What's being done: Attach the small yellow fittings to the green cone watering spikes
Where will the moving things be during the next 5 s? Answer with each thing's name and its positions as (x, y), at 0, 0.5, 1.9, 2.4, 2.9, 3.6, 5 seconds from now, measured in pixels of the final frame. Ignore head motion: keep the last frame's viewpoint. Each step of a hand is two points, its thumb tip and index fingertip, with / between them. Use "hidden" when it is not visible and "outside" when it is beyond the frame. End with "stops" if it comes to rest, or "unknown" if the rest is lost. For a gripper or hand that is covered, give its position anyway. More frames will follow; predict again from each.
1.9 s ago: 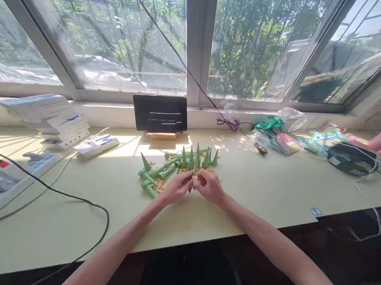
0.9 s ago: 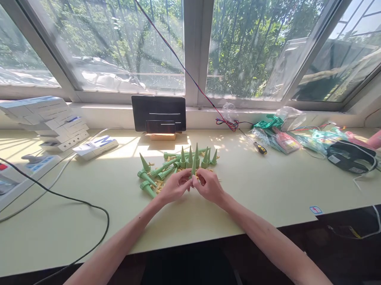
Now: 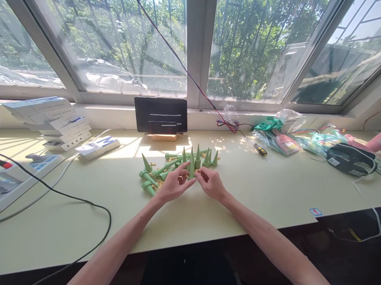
green cone watering spike: (192, 169) (191, 172) (192, 188) stops
small yellow fitting: (196, 173) (196, 173) (197, 191) (198, 191) (198, 191) (198, 191) hidden
left hand: (195, 179)/(192, 162) (195, 182)/(192, 157) (199, 196)/(200, 191) (197, 186)/(197, 184) (189, 177)/(196, 174) (195, 183)/(196, 178) (192, 177)/(195, 177)
right hand: (196, 174)/(198, 179) (197, 173)/(199, 181) (204, 175)/(200, 174) (203, 174)/(201, 177) (201, 168)/(201, 171) (196, 175)/(193, 175) (197, 172)/(194, 177)

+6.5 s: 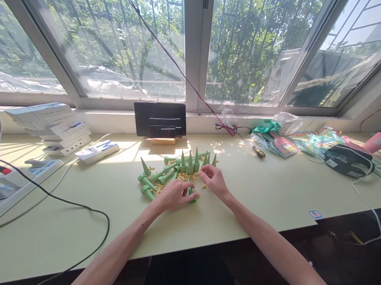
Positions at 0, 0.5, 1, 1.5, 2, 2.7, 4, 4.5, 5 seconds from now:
green cone watering spike: (191, 193) (191, 192) (193, 185) (189, 175) (186, 180) (186, 183) (189, 179) (190, 173) (189, 171)
left hand: (198, 194)/(195, 192) (197, 194)/(193, 197) (193, 186)/(196, 182) (187, 175)/(186, 170) (188, 176)/(186, 175) (188, 177)/(188, 177) (192, 180)/(193, 171) (194, 182)/(190, 168) (192, 181)/(190, 169)
right hand: (199, 171)/(201, 175) (199, 172)/(200, 174) (199, 172)/(199, 174) (199, 171)/(200, 174) (199, 172)/(199, 174) (198, 173)/(197, 176) (194, 178)/(194, 179) (197, 174)/(196, 176) (196, 176)/(196, 175)

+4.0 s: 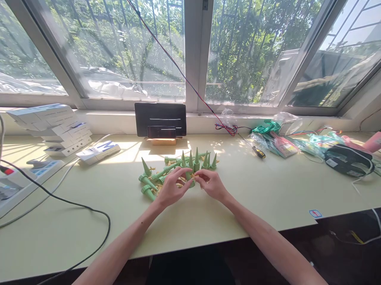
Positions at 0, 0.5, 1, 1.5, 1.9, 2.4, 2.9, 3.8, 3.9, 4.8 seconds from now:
right hand: (195, 177)/(194, 179) (197, 174)/(196, 176) (196, 175)/(196, 175) (196, 174)/(197, 178) (197, 173)/(201, 183) (196, 174)/(201, 187) (197, 172)/(202, 189) (196, 174)/(197, 177) (195, 175)/(196, 176) (197, 174)/(198, 178)

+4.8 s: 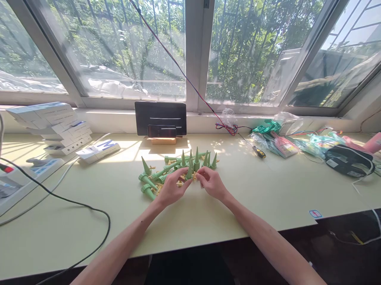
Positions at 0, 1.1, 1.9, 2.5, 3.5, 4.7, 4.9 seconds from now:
left hand: (192, 180)/(191, 171) (194, 182)/(194, 178) (194, 180)/(194, 175) (193, 179)/(196, 177) stops
right hand: (196, 174)/(198, 178) (198, 172)/(200, 181) (197, 173)/(197, 181) (197, 174)/(200, 185) stops

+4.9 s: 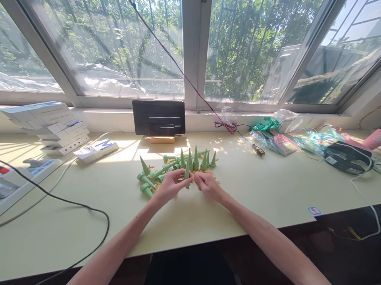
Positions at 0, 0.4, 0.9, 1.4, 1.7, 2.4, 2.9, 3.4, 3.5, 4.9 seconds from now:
green cone watering spike: (187, 172) (188, 175) (190, 180) (194, 182) (188, 175) (189, 178) (196, 185) (197, 188) (197, 189) (187, 176)
left hand: (193, 179)/(195, 177) (193, 179)/(194, 180) (193, 181)/(198, 179) (192, 182)/(198, 180) (194, 180)/(196, 178) (194, 181)/(196, 181) (191, 183)/(199, 181) (191, 184)/(201, 183) (191, 185)/(201, 184) (193, 181)/(194, 180)

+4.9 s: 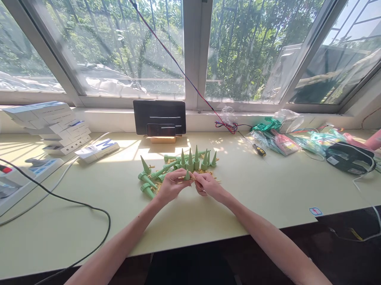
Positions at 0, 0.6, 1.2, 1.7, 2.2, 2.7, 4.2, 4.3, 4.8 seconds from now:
green cone watering spike: (188, 176) (187, 177) (188, 179) (188, 181) (188, 181) (188, 180) (190, 180) (191, 181) (224, 159)
left hand: (194, 181)/(195, 180) (194, 182)/(195, 179) (194, 182)/(196, 178) (193, 182)/(196, 180) (193, 182)/(195, 181) (192, 182)/(195, 180) (196, 182)/(199, 178) (198, 184)/(202, 179) (185, 185)/(193, 189)
right hand: (194, 173)/(203, 186) (196, 174)/(203, 186) (197, 174)/(204, 188) (196, 174)/(203, 189) (196, 174)/(203, 189) (195, 174)/(201, 189) (195, 179)/(192, 178) (196, 180)/(193, 180) (228, 153)/(229, 157)

